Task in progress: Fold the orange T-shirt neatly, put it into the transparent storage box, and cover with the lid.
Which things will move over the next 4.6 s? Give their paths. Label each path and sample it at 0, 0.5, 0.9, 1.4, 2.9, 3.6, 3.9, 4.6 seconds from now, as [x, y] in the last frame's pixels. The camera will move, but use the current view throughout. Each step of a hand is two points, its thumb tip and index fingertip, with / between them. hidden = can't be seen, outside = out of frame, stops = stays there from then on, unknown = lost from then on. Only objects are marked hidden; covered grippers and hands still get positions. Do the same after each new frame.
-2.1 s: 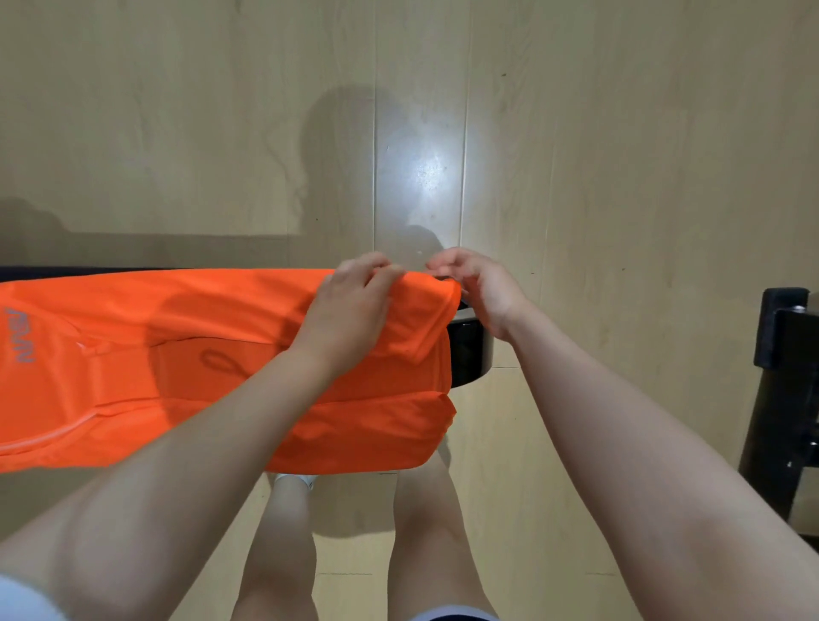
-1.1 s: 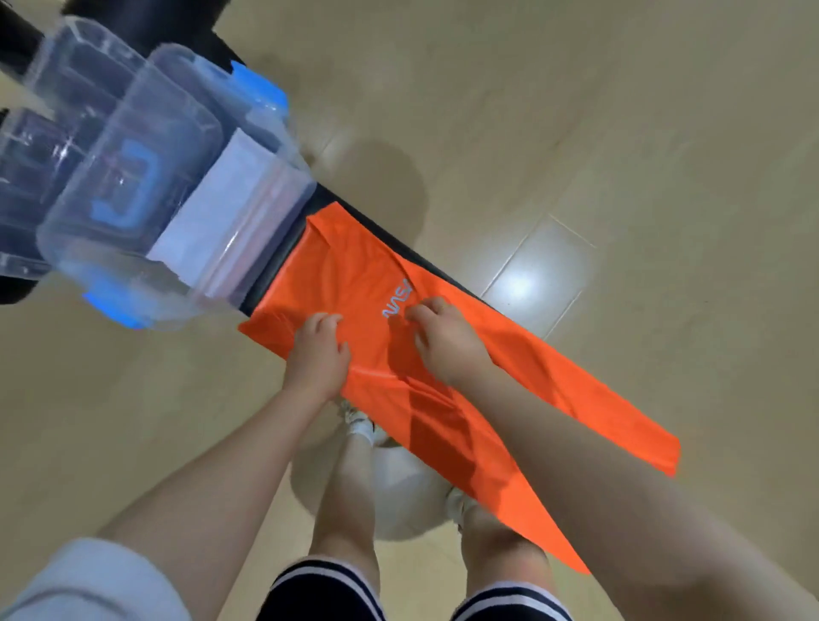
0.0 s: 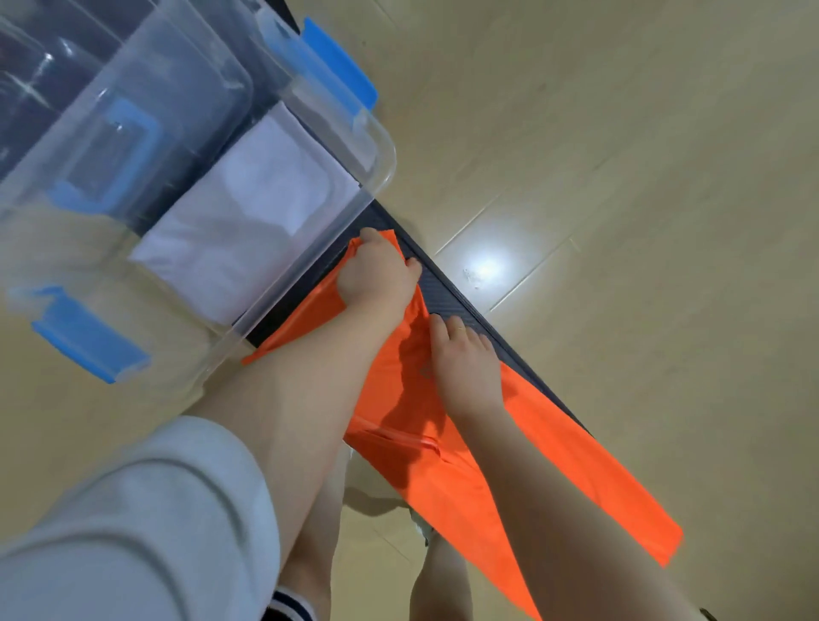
orange T-shirt: [454, 429] [435, 438] [432, 449] [435, 471] [467, 449] [475, 433] [480, 437] [533, 525]
left hand: [408, 256]/[370, 244] [356, 292]/[357, 262] [258, 383]/[234, 371] [315, 377]/[305, 380] [428, 462]/[413, 471] [511, 561]/[509, 578] [548, 575]/[546, 585] [511, 610]/[512, 606]
right hand: [436, 387]/[443, 344] [413, 304]/[402, 296] [353, 287]/[357, 261] [389, 282]/[376, 277] [524, 391]/[528, 382] [622, 496]/[620, 471] [627, 476]/[629, 470] [664, 514]/[670, 533]

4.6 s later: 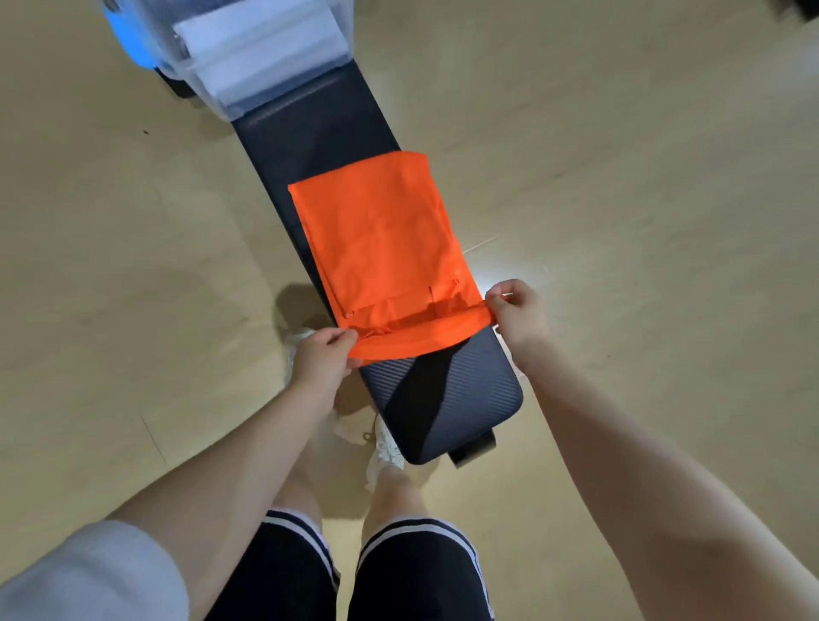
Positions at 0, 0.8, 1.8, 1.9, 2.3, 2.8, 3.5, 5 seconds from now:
orange T-shirt: [390, 262] [386, 242] [361, 243] [360, 239] [364, 236] [357, 221] [349, 210] [355, 178]
left hand: [357, 327]/[359, 332] [310, 182]/[314, 191] [334, 247]/[314, 211] [333, 249]/[305, 212] [320, 285]/[324, 295] [284, 253]/[280, 243] [268, 188]/[252, 184] [281, 163]/[281, 167]
right hand: [493, 298]/[489, 297] [426, 155]/[424, 159] [360, 217]/[365, 183] [377, 209]/[391, 176] [439, 238]/[446, 239] [442, 211]/[440, 203] [406, 144]/[416, 143] [402, 137]/[406, 144]

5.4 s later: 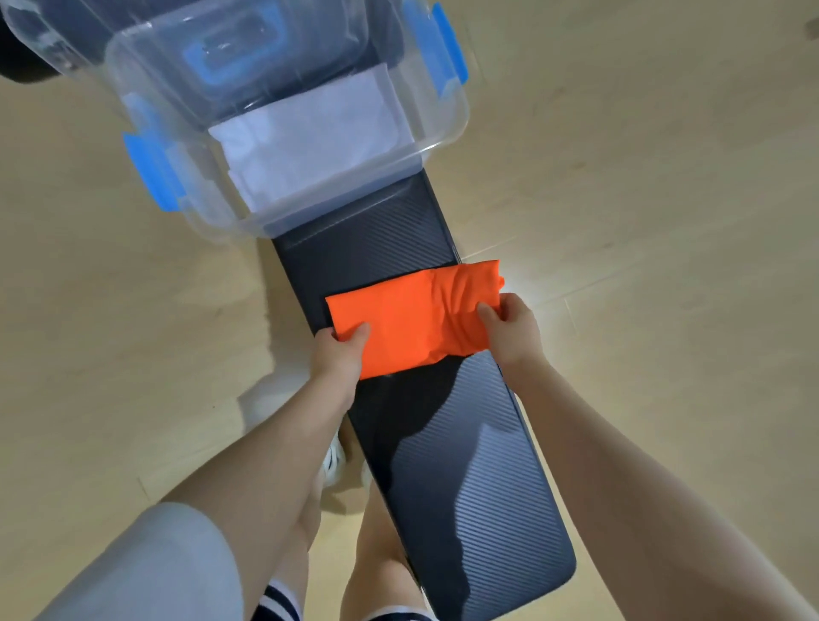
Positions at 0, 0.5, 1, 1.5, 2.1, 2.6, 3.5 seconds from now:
orange T-shirt: [416, 320] [365, 261] [321, 132] [319, 145] [322, 164] stops
transparent lid with blue handle: [218, 28] [218, 28] [218, 28] [218, 28] [218, 28] outside [298, 115]
left hand: [363, 320]/[350, 327] [305, 254]/[276, 217] [194, 76]/[201, 73] [253, 154]/[254, 130] outside outside [354, 190]/[386, 119]
right hand: [482, 304]/[482, 310] [457, 234]/[460, 237] [419, 46]/[429, 61] [362, 123]/[366, 97] [328, 29]/[314, 26] [371, 14]/[353, 17] [448, 92]/[463, 79]

